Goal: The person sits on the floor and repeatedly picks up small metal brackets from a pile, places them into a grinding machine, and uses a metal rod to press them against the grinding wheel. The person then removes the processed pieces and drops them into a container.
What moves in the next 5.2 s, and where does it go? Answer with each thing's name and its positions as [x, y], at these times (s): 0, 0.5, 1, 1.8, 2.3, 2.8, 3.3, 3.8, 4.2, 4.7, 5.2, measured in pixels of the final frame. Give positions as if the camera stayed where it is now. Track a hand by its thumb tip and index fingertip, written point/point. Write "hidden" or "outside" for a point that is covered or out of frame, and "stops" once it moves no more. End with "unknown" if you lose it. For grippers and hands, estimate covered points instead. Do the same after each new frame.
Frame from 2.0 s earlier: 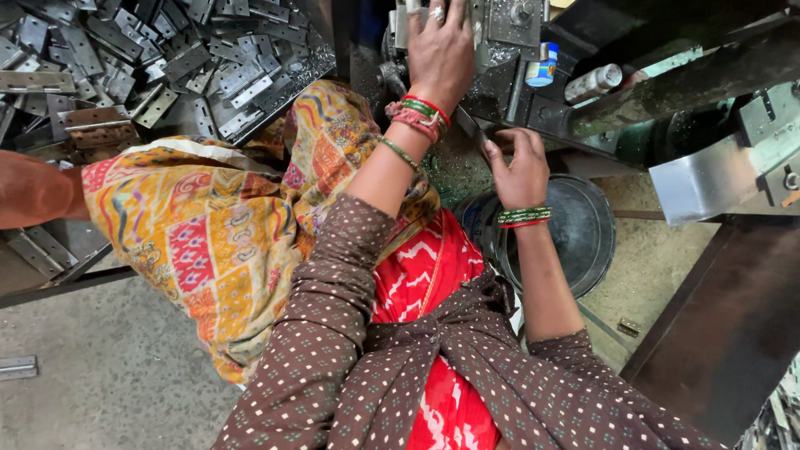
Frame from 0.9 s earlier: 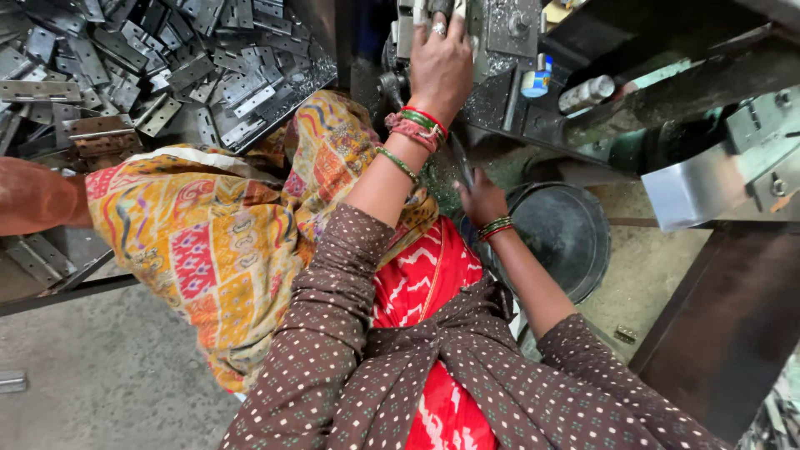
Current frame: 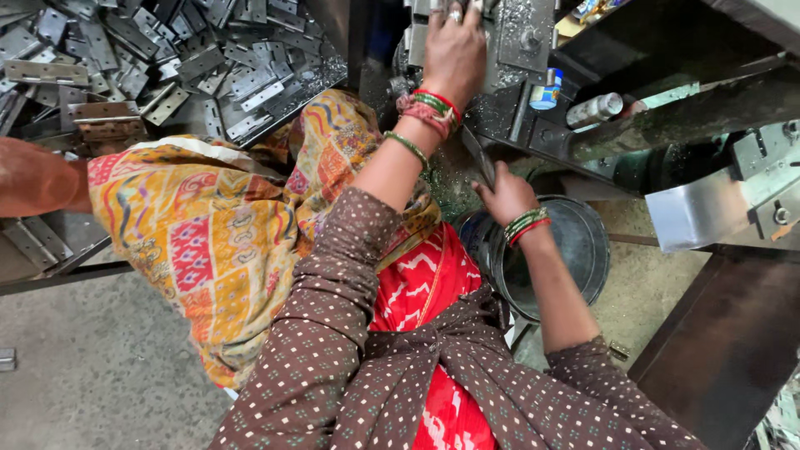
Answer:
metal lever handle: [468, 138] [465, 158] [442, 138] [448, 134] [447, 118] [475, 123] [471, 136] [467, 132] [470, 138] stops
steel hinge: [475, 15] [433, 32] hidden hidden hidden hidden hidden hidden hidden hidden hidden
steel hinge: hidden hidden hidden hidden [190, 27] [442, 33] [451, 56] [459, 20] [461, 48] [456, 9] [462, 11]
left hand: [475, 46]/[472, 39] [447, 75]/[452, 57] [184, 63]/[164, 48] [117, 73]/[105, 61] [213, 32]/[186, 8] [439, 62]/[429, 25] [482, 113]/[454, 77] [464, 63]/[464, 40] [464, 82]/[459, 71] [466, 51]/[461, 48] [467, 54]/[461, 54]
right hand: [475, 188]/[496, 179] [457, 196]/[479, 202] [474, 183]/[500, 171] [473, 177]/[502, 177] [471, 168]/[496, 169] [480, 171]/[503, 172] [477, 178]/[500, 179] [473, 173]/[499, 171] [472, 173]/[497, 171] [469, 178]/[493, 176] [469, 184]/[490, 180]

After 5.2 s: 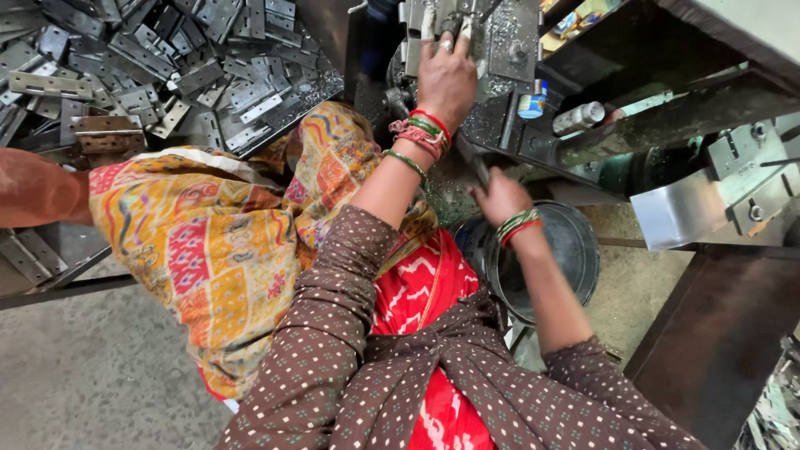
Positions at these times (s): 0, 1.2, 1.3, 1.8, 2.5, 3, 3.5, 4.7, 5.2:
steel hinge: [460, 27] [462, 32] [463, 22] [457, 22] [460, 17] [476, 91] [457, 18] [456, 29] [458, 28]
left hand: [467, 67]/[460, 67] [469, 68]/[465, 73] [470, 63]/[467, 66] [469, 62]/[464, 67] [460, 45]/[456, 40] [470, 108]/[473, 89] [464, 37]/[462, 28] [465, 64]/[458, 46] [467, 66]/[457, 64]
right hand: [471, 191]/[491, 186] [460, 198]/[478, 196] [468, 192]/[488, 187] [455, 201]/[477, 194] [468, 184]/[490, 175] [489, 162]/[506, 147] [488, 162]/[503, 150] [486, 167]/[496, 158] [462, 186]/[483, 181]

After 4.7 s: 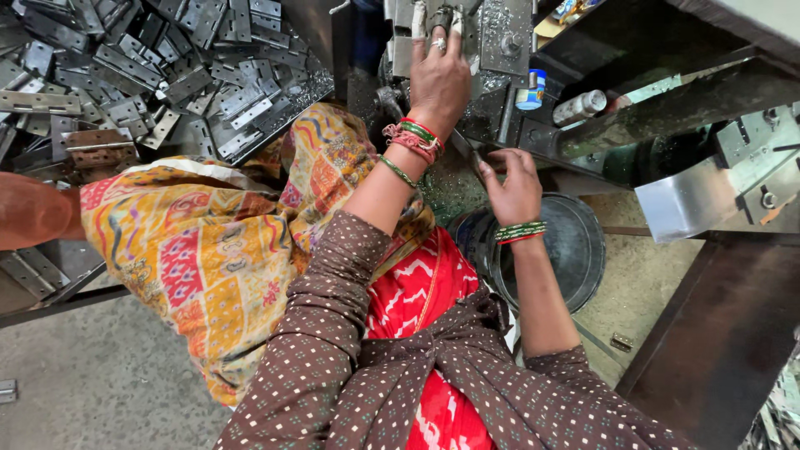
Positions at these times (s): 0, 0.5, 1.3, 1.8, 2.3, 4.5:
steel hinge: [452, 25] [454, 24] [458, 27] [456, 21] [470, 25] hidden
left hand: [462, 61]/[455, 43] [464, 64]/[454, 61] [465, 56]/[457, 63] [464, 58]/[458, 61] [469, 44]/[467, 45] [175, 88]/[171, 82]
right hand: [486, 167]/[495, 158] [462, 187]/[484, 180] [465, 191]/[489, 180] [456, 195]/[478, 191] [464, 196]/[480, 194] [463, 185]/[490, 184]

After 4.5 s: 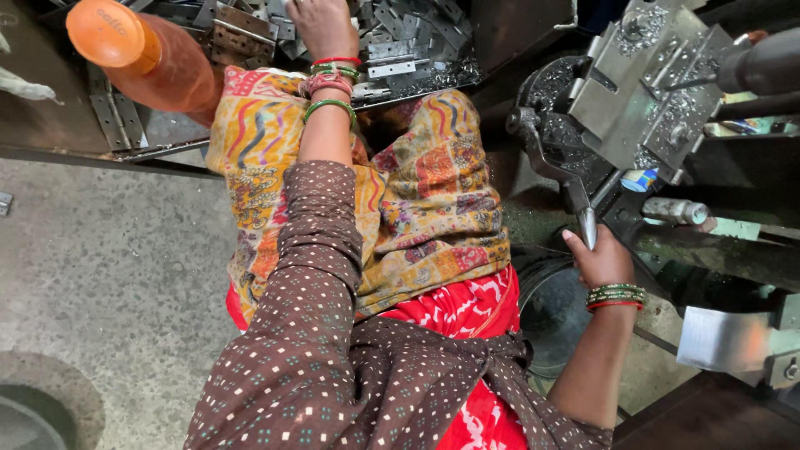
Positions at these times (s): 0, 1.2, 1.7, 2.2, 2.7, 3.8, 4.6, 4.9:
metal lever handle: [569, 184] [573, 179] [587, 188] [578, 193] [556, 192] [552, 189] [581, 204] [576, 196]
steel hinge: hidden [459, 5] [617, 95] [621, 118] [635, 77] [634, 70] [611, 134] [643, 153]
left hand: [334, 9]/[333, 1] [448, 32]/outside [626, 118]/[597, 81] [602, 151]/[608, 132] [614, 118]/[616, 103] [609, 112]/[597, 118] [596, 174]/[605, 149] [620, 156]/[635, 145]
right hand: [564, 233]/[585, 243] [563, 228]/[588, 234] [564, 227]/[589, 234] [561, 229]/[586, 233] [539, 230]/[557, 230] [538, 233]/[558, 237] [580, 216]/[593, 213] [572, 222]/[581, 218]

